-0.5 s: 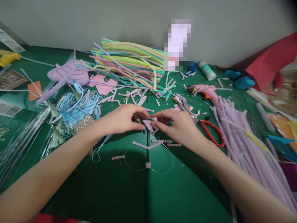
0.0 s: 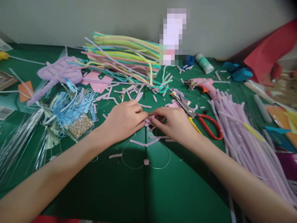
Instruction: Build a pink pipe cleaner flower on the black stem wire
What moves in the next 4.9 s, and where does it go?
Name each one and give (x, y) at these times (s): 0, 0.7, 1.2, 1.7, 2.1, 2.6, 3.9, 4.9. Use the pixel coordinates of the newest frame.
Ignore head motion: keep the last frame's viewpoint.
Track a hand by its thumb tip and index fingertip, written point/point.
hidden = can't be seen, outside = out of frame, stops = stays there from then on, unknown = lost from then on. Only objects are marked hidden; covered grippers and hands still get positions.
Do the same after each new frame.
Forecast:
black stem with wire loops and pink pipe cleaner pieces: (146, 145) (147, 146) (150, 136) (157, 134) (156, 136) (152, 138) (155, 141) (149, 148)
left hand: (145, 120)/(141, 120) (149, 116)/(141, 125) (144, 99)/(148, 103) (155, 108)/(148, 110) (156, 104)/(152, 109) (153, 106)/(149, 111) (147, 102)/(147, 104) (156, 102)/(150, 108)
right hand: (151, 118)/(149, 119) (153, 117)/(151, 120) (156, 103)/(156, 105) (170, 87)/(164, 91) (157, 105)/(160, 117) (149, 110)/(155, 117) (149, 111)/(147, 113) (155, 108)/(154, 107)

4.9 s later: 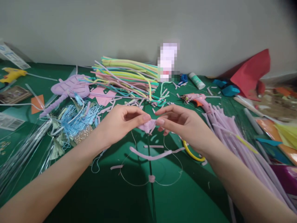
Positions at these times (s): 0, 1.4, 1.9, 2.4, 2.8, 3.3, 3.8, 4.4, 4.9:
black stem with wire loops and pink pipe cleaner pieces: (150, 158) (170, 156) (170, 152) (170, 152) (170, 152) (170, 152) (170, 152) (166, 145) (163, 141)
long pink pipe cleaner: hidden hidden hidden hidden hidden outside (240, 97) (227, 115) (219, 128)
left hand: (155, 117)/(150, 122) (162, 144)/(158, 152) (150, 134)/(150, 134) (158, 150)/(157, 151) (153, 141)/(151, 144) (147, 132)/(150, 133) (150, 134)/(152, 132) (156, 135)/(156, 132) (151, 129)/(151, 133)
right hand: (155, 122)/(154, 120) (165, 118)/(162, 115) (169, 108)/(164, 111) (215, 124)/(220, 129) (213, 123)/(213, 126) (269, 82)/(258, 72) (183, 126)/(180, 131) (172, 132)/(174, 134) (179, 130)/(179, 131)

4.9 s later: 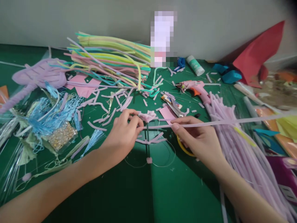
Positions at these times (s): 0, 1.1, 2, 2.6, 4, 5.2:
black stem with wire loops and pink pipe cleaner pieces: (148, 143) (140, 151) (136, 149) (137, 153) (135, 152) (135, 151)
long pink pipe cleaner: (218, 123) (198, 113) (195, 115) (187, 106) (118, 99) (107, 117)
left hand: (140, 125)/(141, 129) (133, 138)/(132, 134) (129, 129)/(129, 133) (131, 126)/(129, 126) (135, 126)/(133, 111) (133, 132)/(136, 130)
right hand: (171, 126)/(171, 125) (170, 123)/(173, 128) (165, 126)/(169, 127) (151, 128)/(150, 131) (140, 126)/(130, 127) (139, 128)/(138, 132)

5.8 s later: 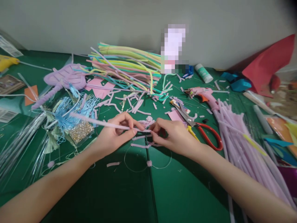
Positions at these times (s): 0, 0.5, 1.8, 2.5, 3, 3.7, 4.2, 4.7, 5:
black stem with wire loops and pink pipe cleaner pieces: (148, 147) (148, 147) (146, 143) (147, 145) (147, 146) (140, 146) (141, 147) (141, 148) (141, 152)
long pink pipe cleaner: (112, 125) (130, 102) (133, 126) (108, 121) (130, 129) (101, 120) (104, 125) (102, 126) (102, 127)
left hand: (137, 129)/(133, 131) (116, 118)/(101, 97) (130, 128)/(133, 126) (139, 125)/(138, 131) (144, 130)/(137, 129) (139, 129)/(135, 129) (138, 128)/(136, 131) (139, 130)/(137, 132) (138, 132)/(138, 135)
right hand: (152, 133)/(157, 136) (150, 131)/(153, 132) (157, 124)/(158, 125) (152, 124)/(150, 128) (160, 126)/(158, 126) (147, 121)/(148, 122) (150, 122)/(147, 123) (148, 127)/(146, 128) (148, 129)/(145, 128)

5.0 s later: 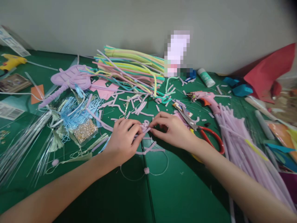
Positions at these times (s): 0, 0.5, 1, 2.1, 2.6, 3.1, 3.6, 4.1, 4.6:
black stem with wire loops and pink pipe cleaner pieces: (144, 153) (150, 160) (152, 158) stops
left hand: (142, 133)/(141, 136) (146, 135)/(144, 134) (153, 138)/(152, 126) (153, 135)/(150, 124) (156, 134)/(151, 129) (156, 132)/(150, 127) stops
right hand: (152, 130)/(149, 130) (152, 135)/(152, 131) (152, 130)/(154, 119) (157, 123)/(155, 130) (156, 122)/(158, 114) (155, 122)/(155, 124) (155, 127)/(155, 127) (158, 124)/(152, 126) (152, 119)/(154, 132)

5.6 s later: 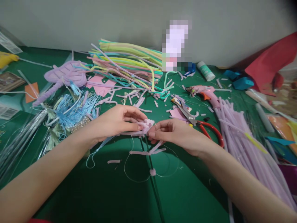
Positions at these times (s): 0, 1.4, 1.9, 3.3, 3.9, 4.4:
long pink pipe cleaner: (125, 133) (93, 120) (97, 123) stops
left hand: (146, 129)/(148, 122) (147, 131)/(148, 120) (154, 133)/(148, 125) (157, 133)/(150, 129) (159, 133)/(150, 131) (158, 134)/(151, 131)
right hand: (147, 135)/(149, 137) (150, 127)/(151, 128) (153, 125)/(153, 126) (149, 120)/(153, 130) (149, 126)/(152, 128) (150, 123)/(154, 128)

